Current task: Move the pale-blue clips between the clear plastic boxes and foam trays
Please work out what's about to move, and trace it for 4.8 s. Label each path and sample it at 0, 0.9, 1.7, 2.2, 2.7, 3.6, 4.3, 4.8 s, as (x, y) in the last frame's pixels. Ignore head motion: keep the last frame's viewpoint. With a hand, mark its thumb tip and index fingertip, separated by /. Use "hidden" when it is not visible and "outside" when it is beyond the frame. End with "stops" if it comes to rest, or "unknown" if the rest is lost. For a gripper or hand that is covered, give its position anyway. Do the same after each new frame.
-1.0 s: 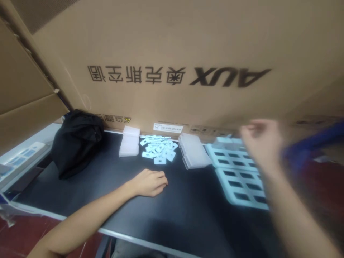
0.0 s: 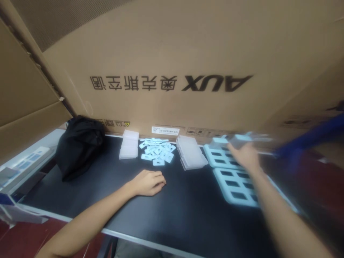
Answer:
clear plastic box: (215, 158) (177, 187) (176, 191) (174, 194) (173, 192) (175, 193) (130, 145) (130, 143)
pale-blue slotted lid: (216, 152) (172, 177) (172, 182) (171, 180) (155, 148) hidden hidden hidden
pale-blue plastic stick: (216, 139) (161, 141) hidden hidden hidden hidden hidden hidden
left hand: (162, 184)/(163, 185) (163, 145)/(158, 147) (157, 140)/(155, 140) (176, 183)/(173, 184) (155, 148)/(155, 152) (174, 195)/(179, 178) (128, 147)/(126, 143) (127, 145)/(125, 143)

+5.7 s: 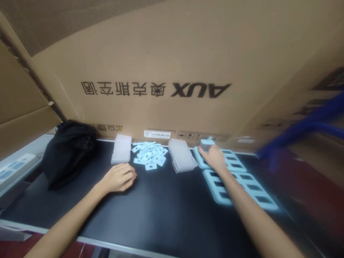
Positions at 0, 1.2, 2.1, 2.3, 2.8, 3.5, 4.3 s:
clear plastic box: (205, 147) (155, 141) (121, 153) (121, 152) (120, 156) stops
left hand: (133, 177)/(135, 177) (140, 189)/(141, 190) (109, 162)/(113, 161) (110, 163)/(111, 162) (110, 163)/(109, 162) (108, 163)/(108, 163) (107, 158)/(105, 148)
right hand: (199, 147)/(206, 147) (147, 147)/(154, 135) (119, 164)/(120, 155) (124, 163)/(125, 153) (130, 163)/(130, 156) (154, 176)/(154, 175) (184, 168)/(194, 148)

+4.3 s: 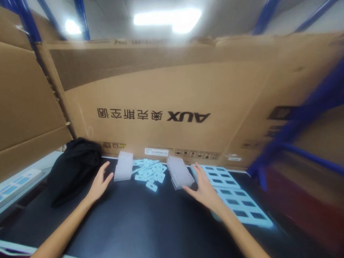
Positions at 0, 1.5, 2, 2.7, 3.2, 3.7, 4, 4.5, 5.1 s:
clear plastic box: hidden (173, 164) (173, 164) (173, 164) (173, 164) (173, 163) (183, 164) (184, 188) (182, 192)
pale-blue slotted lid: hidden hidden hidden hidden hidden hidden hidden (167, 193) (171, 210)
clear plastic box: hidden (133, 178) (131, 192) (133, 192) (147, 194) (161, 196) (157, 194) (150, 191) (150, 191)
left hand: (112, 173)/(110, 163) (129, 162)/(124, 153) (129, 163)/(133, 158) (136, 195)/(141, 179) (138, 187)/(141, 182) (165, 208)/(161, 197) (161, 197)/(163, 188) (168, 198)/(169, 196) (169, 215)/(170, 204)
right hand: (183, 184)/(191, 164) (146, 190)/(148, 168) (148, 175)/(143, 161) (141, 181)/(144, 160) (174, 170)/(176, 163) (173, 166)/(176, 158) (177, 164)/(182, 163) (179, 183)/(190, 187) (183, 196)/(180, 193)

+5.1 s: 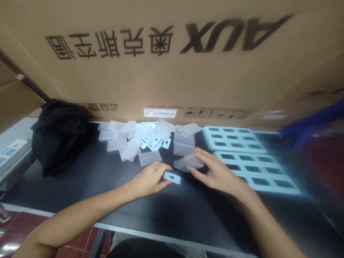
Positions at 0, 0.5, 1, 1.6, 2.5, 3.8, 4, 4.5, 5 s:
clear plastic box: (188, 163) (177, 173) (174, 172) (179, 173) (164, 181) (176, 173) (229, 132) (224, 124) (219, 126)
pale-blue slotted lid: (173, 177) (168, 177) (167, 175) (162, 171) (170, 181) (184, 170) (234, 126) (227, 119) (222, 120)
left hand: (169, 182)/(171, 172) (170, 183)/(168, 169) (169, 181)/(166, 172) (166, 178)/(162, 163) (168, 187)/(173, 180) (166, 180)/(165, 172) (167, 182)/(170, 176) (167, 183)/(171, 182) (168, 184)/(171, 183)
right hand: (188, 167)/(185, 163) (179, 178)/(170, 172) (176, 177)/(163, 162) (177, 178)/(178, 172) (161, 143)/(158, 143) (179, 167)/(184, 151) (218, 130)/(225, 118) (217, 122)/(233, 109) (211, 124)/(230, 111)

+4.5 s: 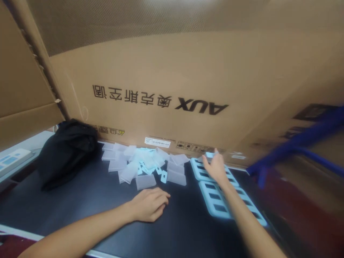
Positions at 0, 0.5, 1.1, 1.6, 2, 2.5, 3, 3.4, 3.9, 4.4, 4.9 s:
clear plastic box: (177, 178) (177, 178) (177, 178) (177, 178) (177, 178) (176, 178) (181, 183) (185, 183) (179, 187) (181, 190) (181, 193)
pale-blue slotted lid: (164, 177) (164, 177) (164, 177) (164, 177) (164, 177) (164, 177) (164, 188) (169, 193) (165, 182) (168, 186) (168, 191)
left hand: (163, 207)/(166, 206) (163, 208)/(166, 207) (163, 208)/(166, 207) (163, 208)/(165, 206) (163, 205)/(164, 203) (162, 195)/(164, 182) (167, 201)/(165, 196) (163, 196)/(163, 196) (163, 189)/(161, 185) (166, 200)/(167, 188) (167, 205)/(164, 189)
right hand: (203, 156)/(214, 148) (199, 157)/(212, 149) (198, 158)/(210, 152) (196, 163)/(210, 159) (197, 163)/(209, 160) (176, 183)/(174, 175) (184, 189)/(178, 181) (187, 185)/(185, 179) (179, 188)/(179, 181) (180, 187)/(180, 183) (180, 190)/(179, 187)

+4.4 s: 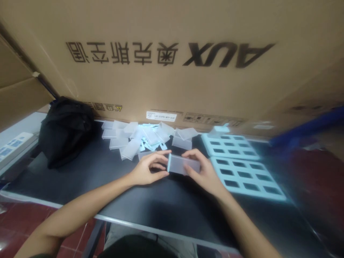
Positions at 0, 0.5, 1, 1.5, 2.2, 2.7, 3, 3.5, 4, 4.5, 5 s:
clear plastic box: (184, 166) (184, 170) (162, 188) (168, 195) (165, 182) (162, 176) (162, 177) (166, 169) (184, 166) (237, 136) (232, 135)
pale-blue slotted lid: (169, 163) (169, 168) (168, 189) (174, 200) (171, 185) (169, 178) (170, 177) (173, 169) (199, 167) (252, 131) (244, 130)
pale-blue plastic stick: hidden hidden hidden hidden (155, 143) (188, 160) (191, 163) (180, 169) (210, 166) (260, 130) (252, 129)
left hand: (167, 176)/(168, 164) (168, 181)/(165, 165) (168, 207)/(171, 185) (168, 220)/(177, 200) (167, 203)/(171, 198) (167, 193)/(171, 190) (165, 189)/(170, 180) (171, 184)/(167, 177) (172, 184)/(169, 174) (167, 176)/(169, 174) (167, 174)/(169, 174)
right hand: (183, 163)/(183, 158) (183, 167)/(182, 162) (156, 145)/(157, 147) (148, 143)/(145, 142) (160, 149)/(155, 142) (187, 168)/(182, 146) (186, 166)/(195, 151) (174, 174)/(175, 168) (199, 171)/(192, 164) (239, 133)/(248, 128) (239, 133)/(241, 129)

